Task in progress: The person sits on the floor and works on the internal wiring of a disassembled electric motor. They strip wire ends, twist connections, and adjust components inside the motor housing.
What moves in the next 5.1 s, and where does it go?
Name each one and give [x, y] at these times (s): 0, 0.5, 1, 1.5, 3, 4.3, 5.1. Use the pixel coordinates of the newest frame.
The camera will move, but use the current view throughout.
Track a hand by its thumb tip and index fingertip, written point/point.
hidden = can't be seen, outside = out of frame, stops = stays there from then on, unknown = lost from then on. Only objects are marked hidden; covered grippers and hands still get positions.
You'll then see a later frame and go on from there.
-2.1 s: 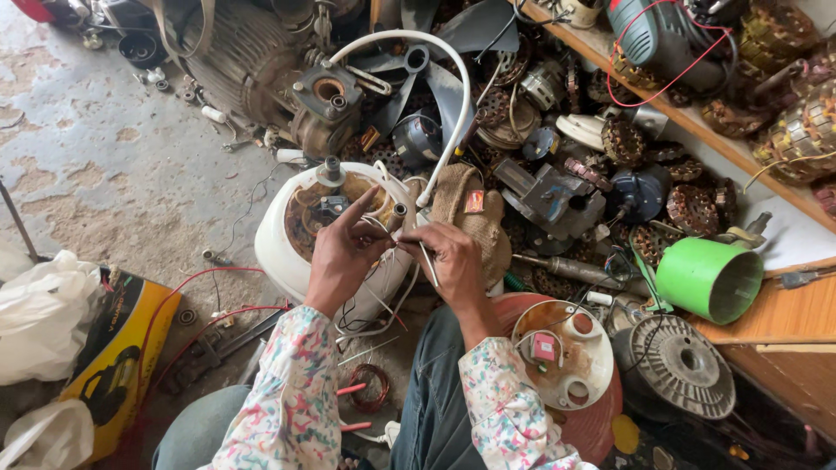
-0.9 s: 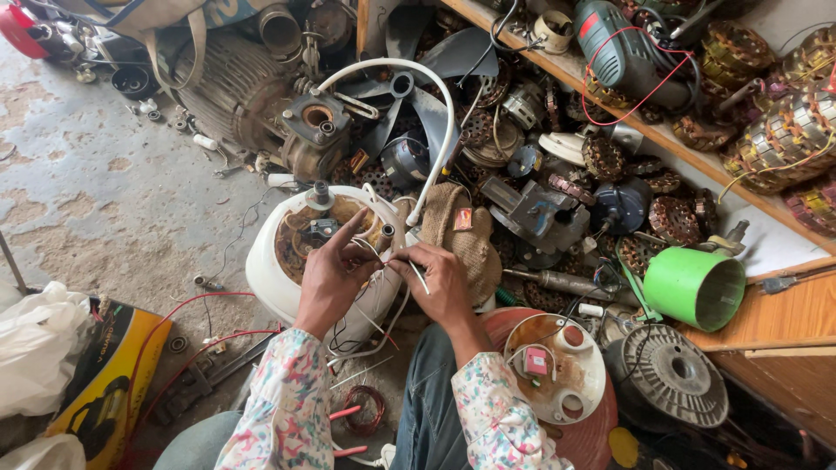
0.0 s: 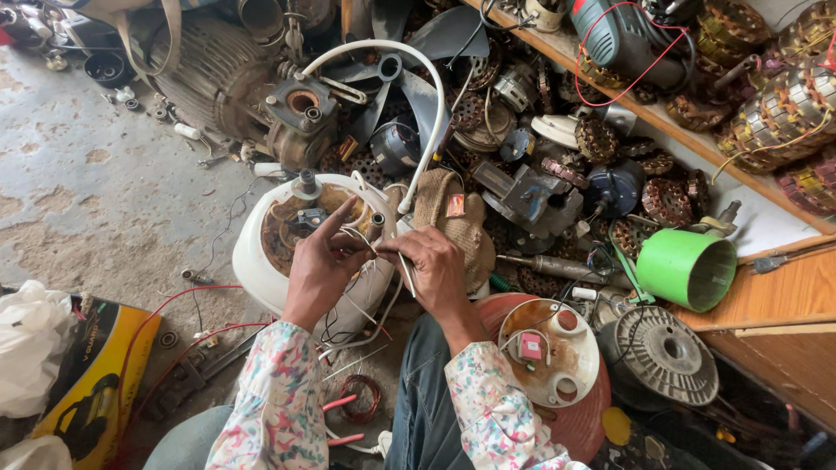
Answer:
thin white insulating sleeve: [406, 273] [442, 237] [423, 234] [423, 229] [423, 241] [423, 231] [397, 252]
right hand: [384, 253]/[383, 244] [415, 232]/[405, 226] [400, 244]/[404, 234] [401, 243]/[403, 233] [388, 254]/[393, 243] [390, 246]/[393, 239] [388, 257]/[393, 246]

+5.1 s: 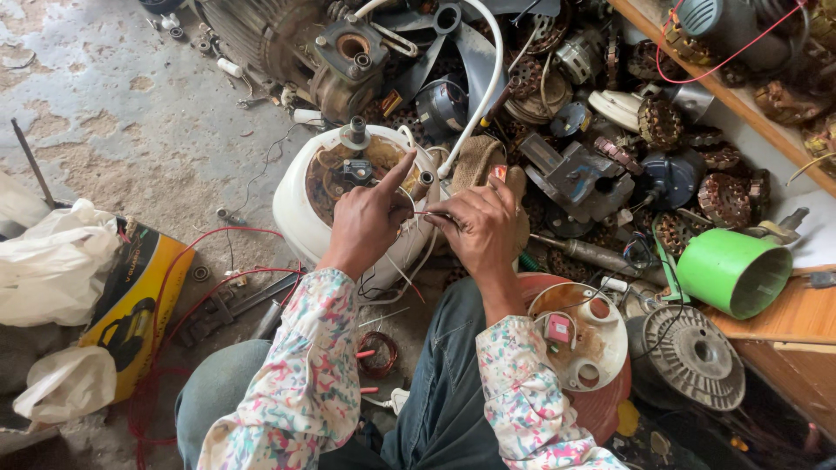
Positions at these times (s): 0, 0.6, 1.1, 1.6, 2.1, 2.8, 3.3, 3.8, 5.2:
thin white insulating sleeve: [438, 214] [423, 217] [426, 210] [406, 196] [408, 195] [404, 190] [403, 191] [407, 196] [416, 198]
bunch of thin motor lead wires: [413, 217] [410, 220] [403, 216] [400, 216] [402, 212] [399, 208] [397, 208] [398, 208] [392, 213]
left hand: [406, 213]/[409, 146] [409, 215]/[413, 148] [395, 208]/[401, 144] [394, 209]/[402, 147] [394, 199]/[404, 141] [384, 198]/[395, 136] [388, 201]/[396, 136] [382, 197]/[400, 140] [389, 202]/[389, 137]
right hand: [428, 218]/[435, 208] [418, 220]/[425, 210] [418, 214]/[427, 199] [410, 207]/[418, 204] [418, 207]/[421, 194] [410, 191]/[420, 188] [409, 204]/[417, 194] [410, 201]/[411, 189] [443, 199]/[441, 191]

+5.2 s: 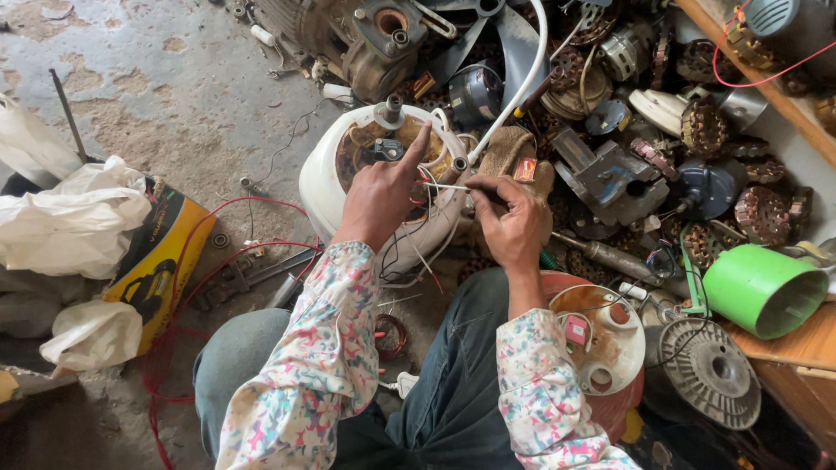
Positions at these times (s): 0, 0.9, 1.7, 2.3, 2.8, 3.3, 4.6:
thin white insulating sleeve: [445, 187] [432, 183] [427, 177] [433, 166] [434, 185] [428, 181] [431, 161]
bunch of thin motor lead wires: [418, 200] [429, 204] [416, 201] [413, 196] [423, 203] [424, 205] [430, 186]
left hand: [417, 188]/[423, 122] [417, 199]/[425, 198] [406, 173]/[409, 139] [402, 166]/[400, 135] [425, 185]/[424, 145] [429, 194]/[430, 146] [427, 192]/[426, 131]
right hand: [473, 190]/[472, 183] [445, 193]/[453, 189] [440, 200]/[453, 189] [464, 180]/[463, 179] [442, 192]/[448, 180] [447, 195]/[454, 175] [438, 191]/[438, 164]

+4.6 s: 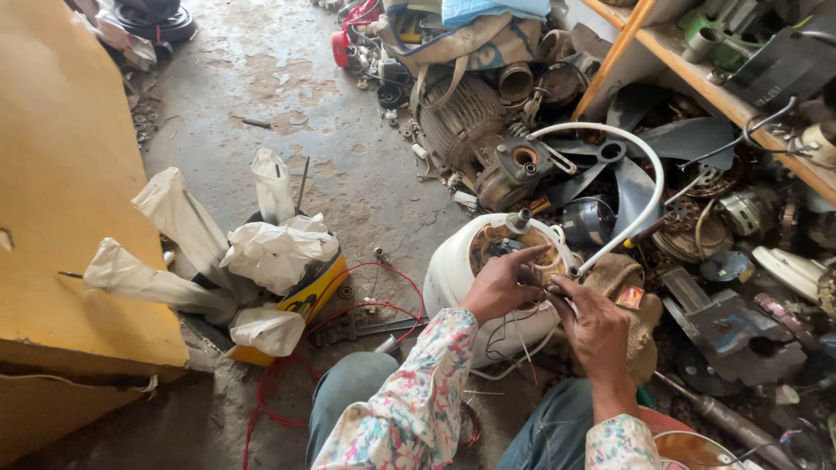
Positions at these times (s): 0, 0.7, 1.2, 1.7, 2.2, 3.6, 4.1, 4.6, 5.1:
right hand: [551, 298]/[556, 276] [550, 294]/[564, 274] [553, 298]/[561, 293] [559, 304]/[564, 301] [547, 308]/[560, 293] [563, 300]/[549, 300] [550, 307]/[557, 300] [560, 304]/[559, 308] [550, 302]/[547, 303]

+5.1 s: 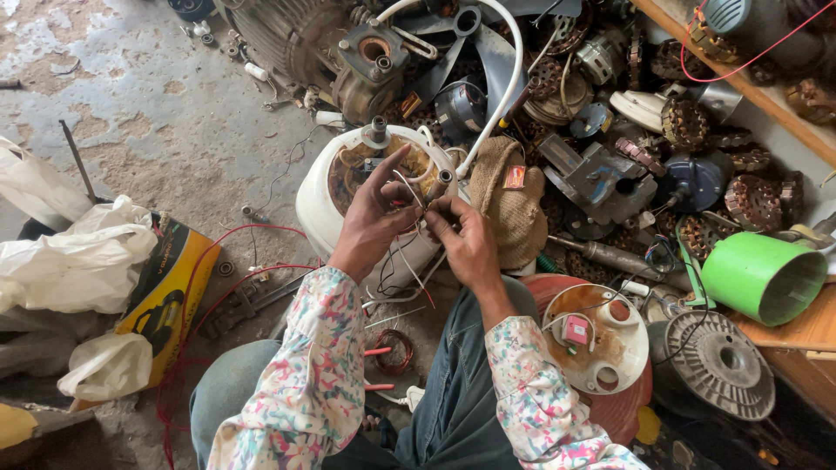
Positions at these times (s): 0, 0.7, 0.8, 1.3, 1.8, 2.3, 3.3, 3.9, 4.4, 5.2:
right hand: [429, 211]/[427, 212] [427, 217]/[435, 207] [429, 216]/[435, 212] [434, 217]/[441, 209] [430, 213]/[428, 211] [431, 219]/[441, 201] [431, 219]/[443, 198] [433, 210]/[428, 214] [432, 217]/[434, 198] [417, 204]/[429, 200]

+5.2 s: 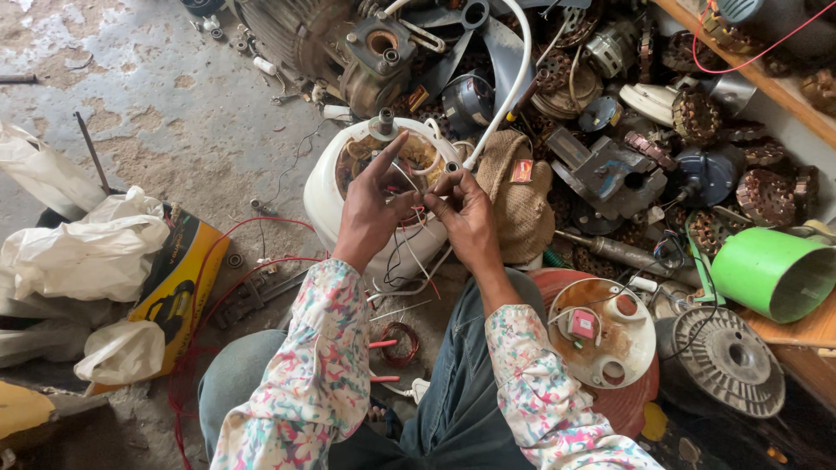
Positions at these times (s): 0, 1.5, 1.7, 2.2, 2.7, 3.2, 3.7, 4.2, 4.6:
thin white insulating sleeve: [406, 178] [434, 174] [426, 165] [422, 160] [430, 154] [448, 170] [444, 166] [428, 169] [420, 172]
bunch of thin motor lead wires: [418, 206] [419, 196] [417, 194] [413, 193] [415, 189] [424, 187] [429, 185] [411, 194] [403, 197]
left hand: [415, 205]/[402, 135] [412, 186]/[407, 134] [408, 193]/[404, 138] [395, 185]/[393, 132] [412, 195]/[418, 124] [412, 190]/[420, 113] [413, 174]/[415, 111] [407, 188]/[409, 139] [394, 194]/[396, 142]
right hand: [423, 196]/[435, 191] [426, 189]/[432, 182] [429, 184]/[435, 176] [419, 186]/[427, 170] [426, 188]/[436, 161] [437, 188]/[464, 147] [452, 175]/[461, 162] [417, 184]/[420, 175] [409, 194]/[412, 184]

